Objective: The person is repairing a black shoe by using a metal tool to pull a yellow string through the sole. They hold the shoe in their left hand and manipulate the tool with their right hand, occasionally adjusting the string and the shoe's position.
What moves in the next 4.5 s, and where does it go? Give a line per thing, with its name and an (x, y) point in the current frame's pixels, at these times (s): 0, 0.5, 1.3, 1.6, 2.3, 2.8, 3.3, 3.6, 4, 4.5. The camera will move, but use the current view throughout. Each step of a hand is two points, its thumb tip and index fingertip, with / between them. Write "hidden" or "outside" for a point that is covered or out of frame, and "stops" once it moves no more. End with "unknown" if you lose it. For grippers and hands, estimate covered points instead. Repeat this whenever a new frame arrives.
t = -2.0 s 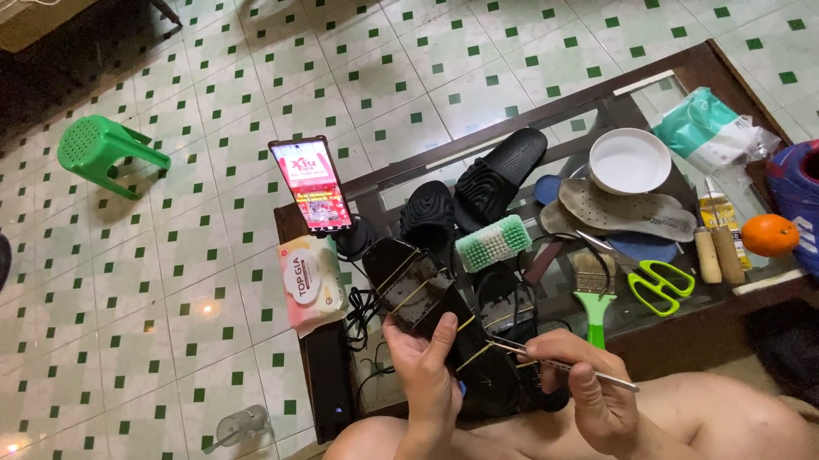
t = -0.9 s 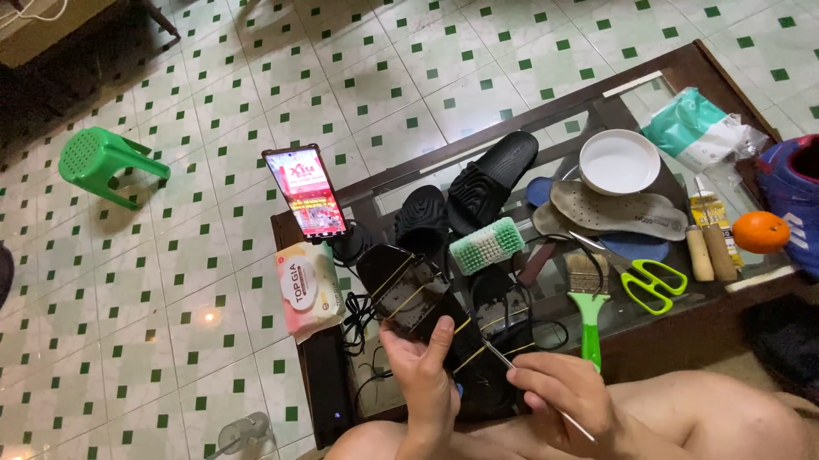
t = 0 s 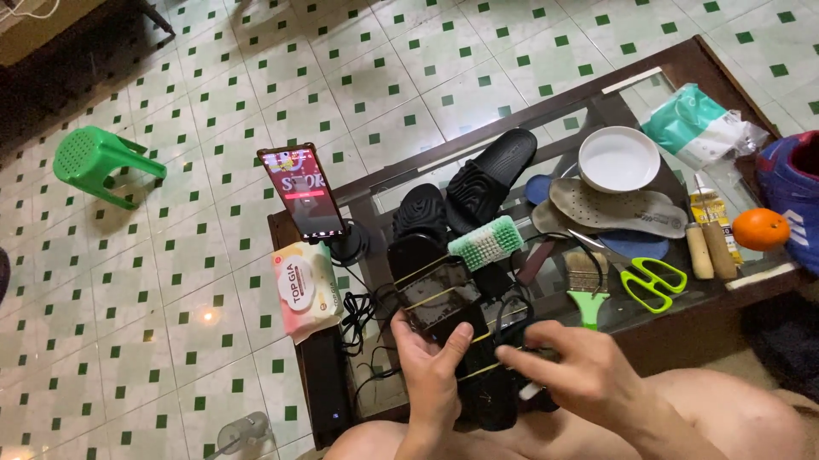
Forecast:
black sandal wrapped with yellow bands: (450, 330) (468, 332) (459, 318) (481, 295) (498, 276) (485, 290) (486, 293) (478, 295) (472, 303) (475, 303)
metal tweezers: (534, 387) hidden hidden hidden hidden hidden hidden (515, 343) hidden hidden
left hand: (462, 331)/(424, 299) (480, 343)/(438, 297) (468, 324)/(433, 288) (361, 256)/(320, 250) (364, 243)/(319, 223) (439, 301)/(450, 284) (492, 325)/(499, 311) (487, 320)/(492, 312) (486, 328)/(480, 300) (487, 326)/(477, 286)
right hand: (534, 368)/(506, 352) (527, 356)/(517, 347) (487, 363)/(508, 367) (495, 337)/(509, 348) (513, 320)/(521, 329) (504, 336)/(522, 348) (506, 340)/(518, 348) (516, 349)/(515, 337) (513, 355)/(501, 338) (507, 354)/(502, 343)

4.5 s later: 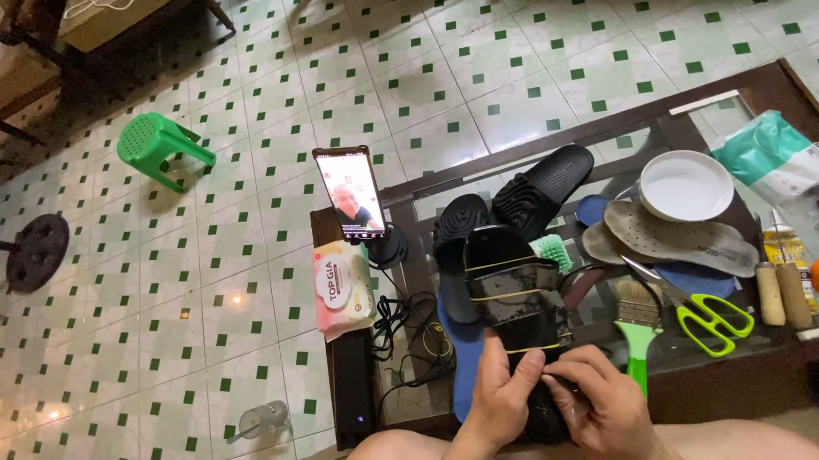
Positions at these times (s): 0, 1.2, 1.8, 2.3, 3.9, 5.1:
black sandal wrapped with yellow bands: (522, 327) (517, 326) (526, 332) (535, 332) (453, 303) (496, 325)
metal tweezers: hidden (565, 377) (602, 388) (568, 380) hidden hidden
thin black cord: hidden hidden hidden hidden (665, 327) (614, 316)
left hand: (535, 355)/(526, 309) (520, 352)/(522, 306) (523, 360)/(536, 323) (531, 365)/(544, 326) (456, 332)/(458, 312) (498, 356)/(509, 324)
right hand: (552, 385)/(548, 373) (559, 371)/(560, 363) (589, 374)/(574, 357) (577, 376)/(570, 369) outside (713, 297)/(701, 290)

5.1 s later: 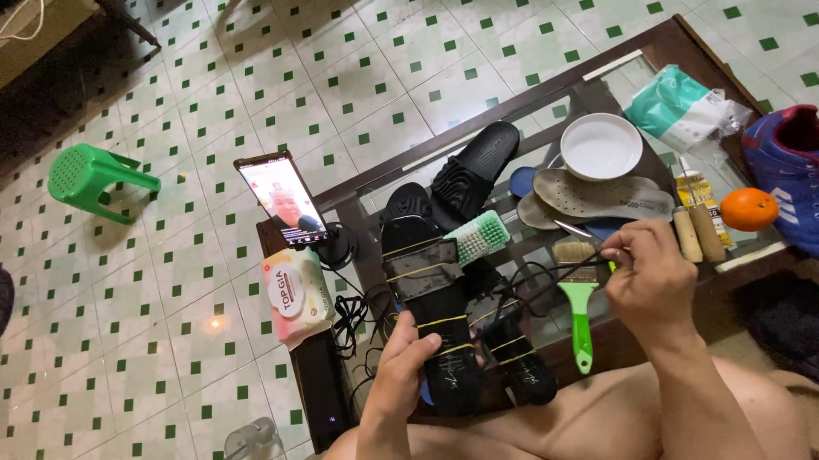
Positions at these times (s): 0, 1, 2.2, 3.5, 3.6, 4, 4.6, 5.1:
black sandal wrapped with yellow bands: (431, 310) (444, 317) (446, 315) (440, 295) (438, 295) (473, 306) (480, 306) (481, 305)
thin black cord: (537, 284) (519, 279) (530, 287) stops
left hand: (434, 340)/(445, 308) (433, 350)/(450, 304) (434, 344)/(460, 314) (424, 321)/(467, 284) (426, 325)/(466, 285) (453, 325)/(493, 300) (452, 314)/(500, 302) (451, 311)/(500, 302)
right hand: (621, 251)/(609, 247) (575, 269)/(557, 271) (482, 391)/(469, 352) (471, 389)/(473, 344) (471, 390)/(473, 345) (525, 375)/(489, 365) (497, 354)/(489, 345) (499, 349)/(494, 341)

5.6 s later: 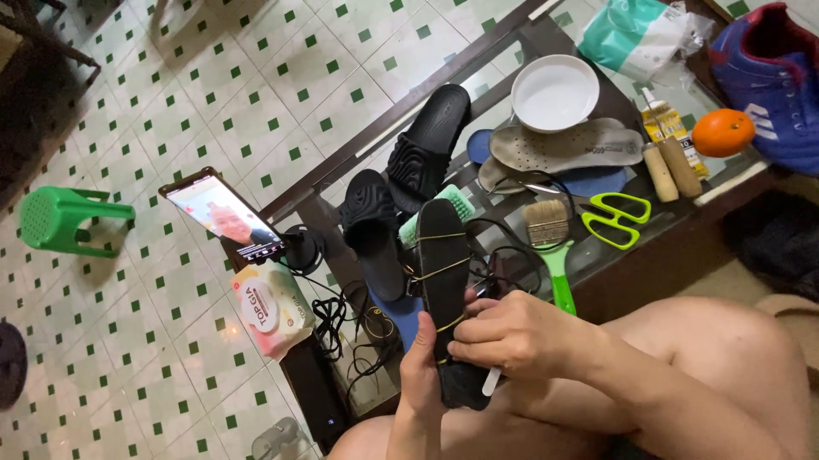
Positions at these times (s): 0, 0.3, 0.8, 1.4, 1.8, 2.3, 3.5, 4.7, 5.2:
black sandal wrapped with yellow bands: (448, 302) (453, 300) (463, 301) (455, 287) (463, 283) (474, 285) (461, 274) (458, 263) (442, 271)
metal tweezers: (493, 379) (488, 372) (497, 381) (489, 357) (497, 347) (504, 358) (503, 355) (552, 309) (518, 325)
left hand: (423, 314)/(473, 294) (424, 310)/(477, 295) (435, 313)/(484, 302) (448, 333)/(470, 304) (452, 353)/(466, 289) (464, 360)/(462, 300) (456, 352)/(443, 300) (448, 351)/(430, 339) (443, 362)/(416, 349)
right hand: (468, 356)/(457, 349) (472, 349)/(464, 345) (478, 351)/(471, 350) (472, 337)/(469, 332) (474, 333)/(462, 324) (484, 339)/(480, 334) (482, 352)/(479, 347) (547, 328)/(526, 316) (538, 320)/(500, 324)

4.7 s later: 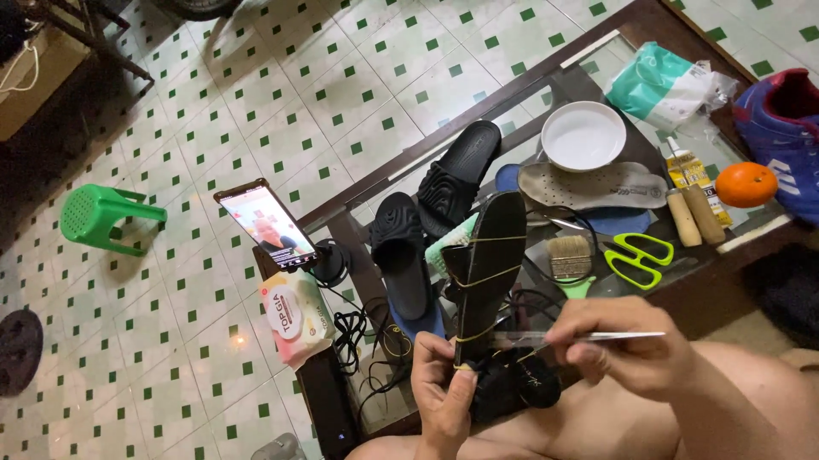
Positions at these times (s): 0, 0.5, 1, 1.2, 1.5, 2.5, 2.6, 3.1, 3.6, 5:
black sandal wrapped with yellow bands: (485, 287) (471, 293) (466, 291) (471, 290) (474, 294) (488, 311) (498, 317) (514, 325) (519, 325) (451, 297)
metal tweezers: (578, 337) (543, 351) (530, 336) (528, 331) (517, 335) (518, 339) (537, 342) (525, 381) (520, 390) (562, 366)
left hand: (471, 372)/(454, 359) (468, 382)/(442, 367) (467, 378)/(443, 367) (467, 378)/(442, 373) (466, 379)/(442, 372) (444, 373)/(442, 349) (444, 370)/(447, 350) (441, 371)/(452, 357) (445, 371)/(454, 355) (445, 374)/(435, 349)
right hand: (573, 355)/(552, 342) (564, 347)/(525, 349) (560, 315)/(519, 327) (556, 309)/(517, 326) (545, 307)/(508, 326) (535, 328)/(505, 337) (546, 339)/(515, 342) (525, 396)/(495, 380) (515, 403)/(491, 389) (567, 379)/(546, 360)

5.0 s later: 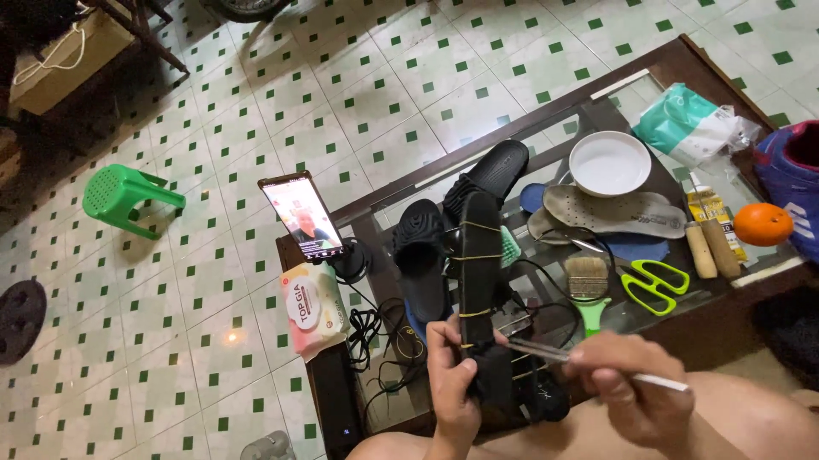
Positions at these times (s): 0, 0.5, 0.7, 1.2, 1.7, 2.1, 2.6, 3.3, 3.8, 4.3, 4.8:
black sandal wrapped with yellow bands: (480, 294) (456, 292) (456, 293) (459, 296) (464, 296) (470, 294) (475, 293) (486, 295) (490, 296) (485, 305) (476, 303)
metal tweezers: (592, 364) (535, 402) (522, 396) (516, 392) (516, 396) (562, 406) (549, 411) (543, 410) (529, 401) (581, 391) (546, 404)
left hand: (470, 368)/(460, 344) (478, 372)/(464, 354) (481, 371)/(465, 358) (481, 369)/(467, 359) (487, 372)/(474, 361) (490, 377)/(474, 362) (492, 378)/(476, 366) (498, 381)/(483, 363) (491, 385)/(482, 362) (481, 380)/(472, 355) (488, 379)/(475, 362)
right hand: (597, 376)/(576, 358) (538, 421)/(528, 397) (530, 426)/(526, 400) (528, 425)/(522, 404) (531, 417)/(519, 407) (528, 401)/(525, 384) (530, 418)/(523, 392) (531, 415)/(516, 383) (522, 403)/(512, 386) (545, 378)/(537, 365) (525, 408)/(518, 382)

